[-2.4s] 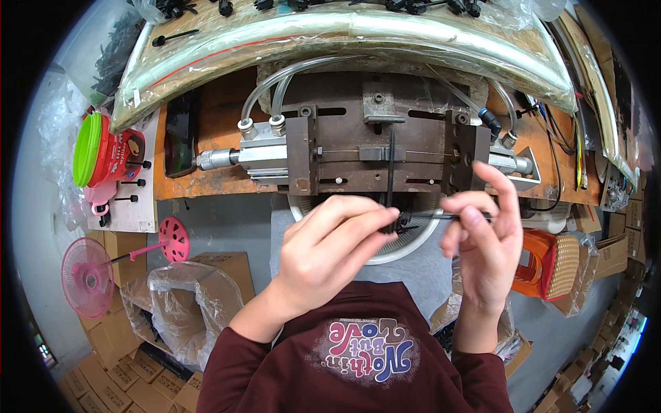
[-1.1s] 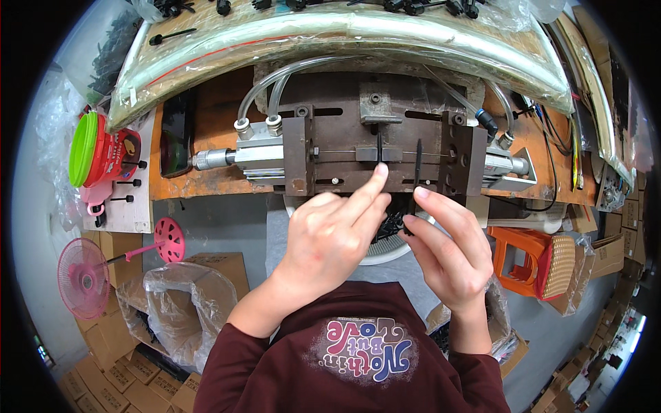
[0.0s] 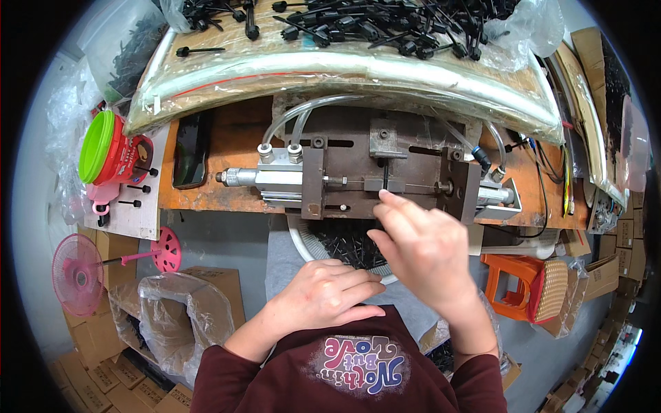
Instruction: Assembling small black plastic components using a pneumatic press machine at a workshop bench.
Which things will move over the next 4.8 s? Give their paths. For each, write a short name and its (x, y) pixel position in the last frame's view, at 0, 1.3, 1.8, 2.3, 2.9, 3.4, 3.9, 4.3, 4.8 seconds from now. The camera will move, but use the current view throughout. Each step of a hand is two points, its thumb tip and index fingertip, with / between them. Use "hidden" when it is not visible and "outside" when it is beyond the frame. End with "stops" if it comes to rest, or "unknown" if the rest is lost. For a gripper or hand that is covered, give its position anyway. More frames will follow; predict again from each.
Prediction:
bunch of black plastic pins: hidden hidden hidden (506, 65) (501, 178) (490, 235) (434, 258) (432, 272) (467, 249)
black plastic pin with knob head: hidden hidden hidden hidden (373, 213) (384, 180) (385, 193) hidden hidden
black plastic pin with knob head: hidden hidden hidden hidden hidden hidden hidden (389, 224) (385, 180)
left hand: (379, 311)/(376, 289) (375, 309)/(373, 294) (382, 299)/(388, 282) (357, 183)/(322, 97) (376, 254)/(377, 232) (380, 234)/(383, 217) (401, 263)/(405, 231) (391, 278)/(393, 248) (379, 238)/(386, 218)
right hand: (381, 233)/(382, 214) outside unknown

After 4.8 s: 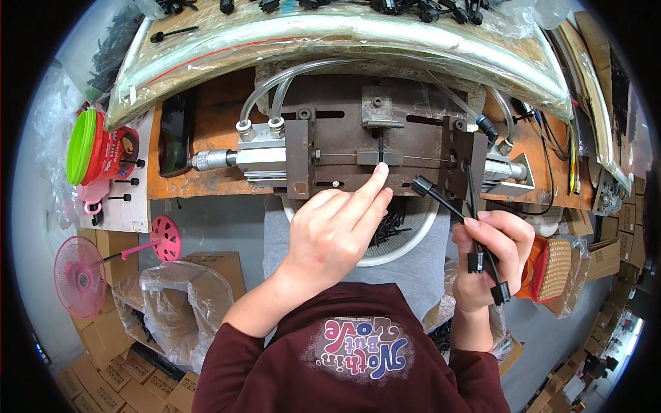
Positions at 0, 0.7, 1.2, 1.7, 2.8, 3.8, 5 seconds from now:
bunch of black plastic pins: (473, 229) (473, 232) (478, 231) (497, 225) (434, 235) (447, 233) (472, 225)
black plastic pin with knob head: (381, 153) (381, 152) (380, 186) hidden hidden hidden hidden
black plastic pin with knob head: hidden hidden (415, 262) (380, 162) (378, 193) hidden hidden
black plastic pin with knob head: hidden hidden hidden hidden (400, 203) (381, 164) (381, 151)
left hand: (377, 216)/(383, 194) (375, 214)/(380, 193) (392, 307)/(401, 275) (376, 224)/(382, 204) (398, 255)/(404, 228) (398, 239)/(395, 210) (374, 214)/(379, 195)
right hand: (450, 229)/(464, 224) (446, 236)/(465, 231) (458, 237)/(464, 219) (479, 220)/(493, 211) (428, 244)/(432, 219) (437, 236)/(443, 216) (431, 259)/(478, 221)

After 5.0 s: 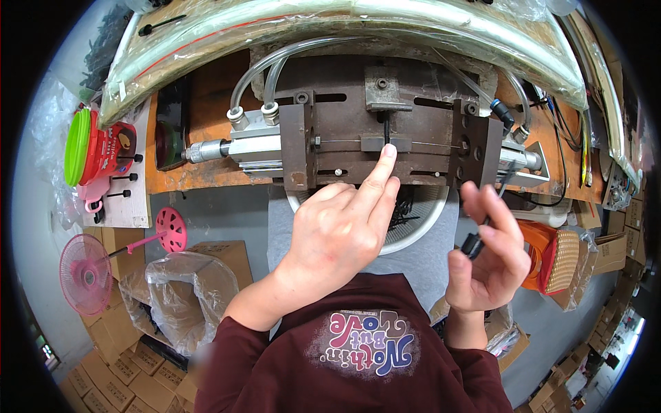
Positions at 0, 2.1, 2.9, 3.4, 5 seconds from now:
left hand: (379, 204)/(384, 184) outside unknown
right hand: (440, 255)/(492, 215) (352, 260)/(349, 248) (350, 255)/(349, 247) (345, 258)/(344, 249) outside

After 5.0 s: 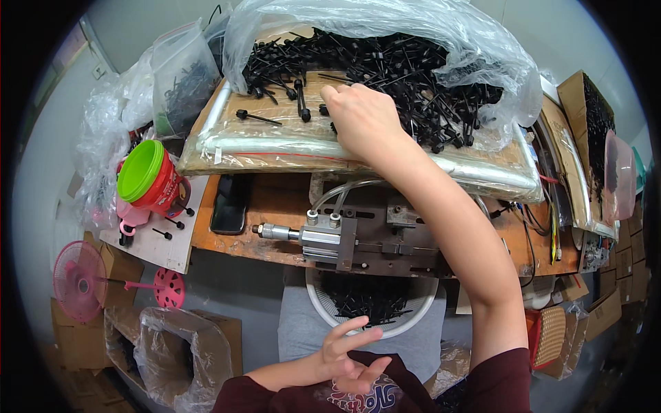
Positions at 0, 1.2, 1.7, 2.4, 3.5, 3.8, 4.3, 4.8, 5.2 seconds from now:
bunch of black plastic pins: hidden (401, 287) (433, 289) (433, 291) hidden hidden hidden hidden hidden
black plastic pin with knob head: hidden (401, 270) (395, 242) (396, 240) hidden hidden hidden hidden hidden
black plastic pin with knob head: hidden hidden hidden hidden (397, 238) (398, 238) (397, 255) hidden hidden
black plastic pin with knob head: hidden hidden hidden hidden (444, 288) (438, 296) (434, 293) (428, 298) (423, 298)
left hand: (389, 354)/(365, 389) (385, 306)/(392, 285) (391, 283)/(395, 269) (389, 284)/(394, 269) (388, 283)/(394, 269) (387, 285)/(394, 270) (410, 338)/(420, 312) (398, 337)/(415, 320) (393, 328)/(401, 313)
right hand: (343, 113)/(336, 108) (398, 298)/(401, 278) (425, 295)/(430, 280) (426, 298)/(430, 285) (435, 292)/(437, 276) (435, 298)/(442, 274) (429, 296)/(430, 277) (447, 277)/(431, 274) (434, 275)/(423, 274)

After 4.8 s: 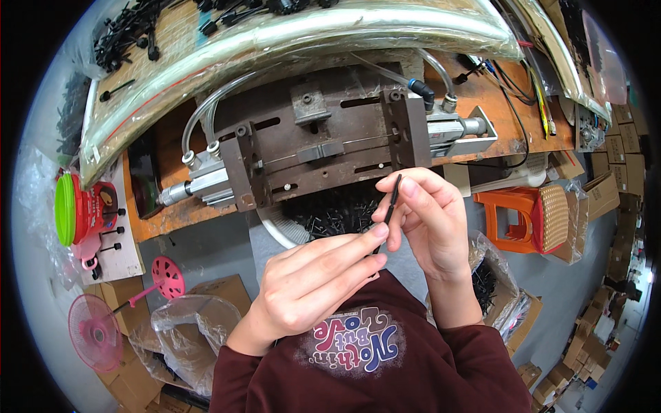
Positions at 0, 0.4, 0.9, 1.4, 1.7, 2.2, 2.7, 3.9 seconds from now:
black plastic pin with knob head: (387, 219) (380, 221) (371, 224) (391, 217) (386, 220) (372, 208) (324, 143) hidden
left hand: (364, 278)/(375, 256) (353, 267)/(354, 249) (351, 252)/(357, 235) (369, 266)/(376, 249) (367, 267)/(372, 250) (358, 263)/(361, 243) (334, 204)/(332, 185) unknown
right hand: (407, 183)/(381, 183) (385, 184)/(368, 186) (406, 183)/(387, 191) (411, 190)/(390, 192) (402, 192)/(386, 194) (377, 199)/(368, 188) (377, 211)/(370, 199) (274, 12)/outside

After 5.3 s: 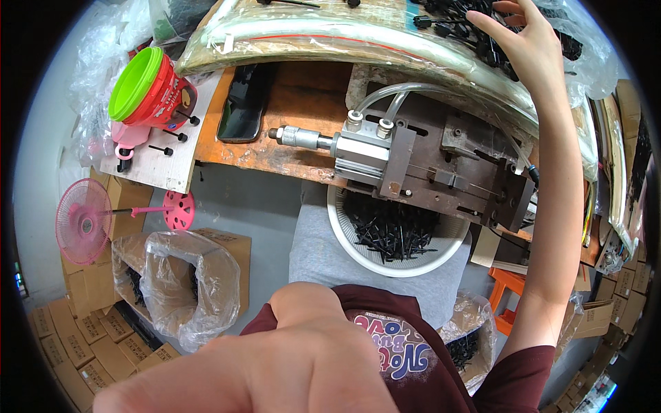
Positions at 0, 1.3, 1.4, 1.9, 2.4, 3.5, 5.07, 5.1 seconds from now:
right hand: (476, 16)/(501, 0) (466, 16)/outside (469, 16)/outside (476, 10)/outside (518, 7)/outside (544, 42)/(543, 40) (432, 240)/(441, 225) (432, 237)/(440, 223)

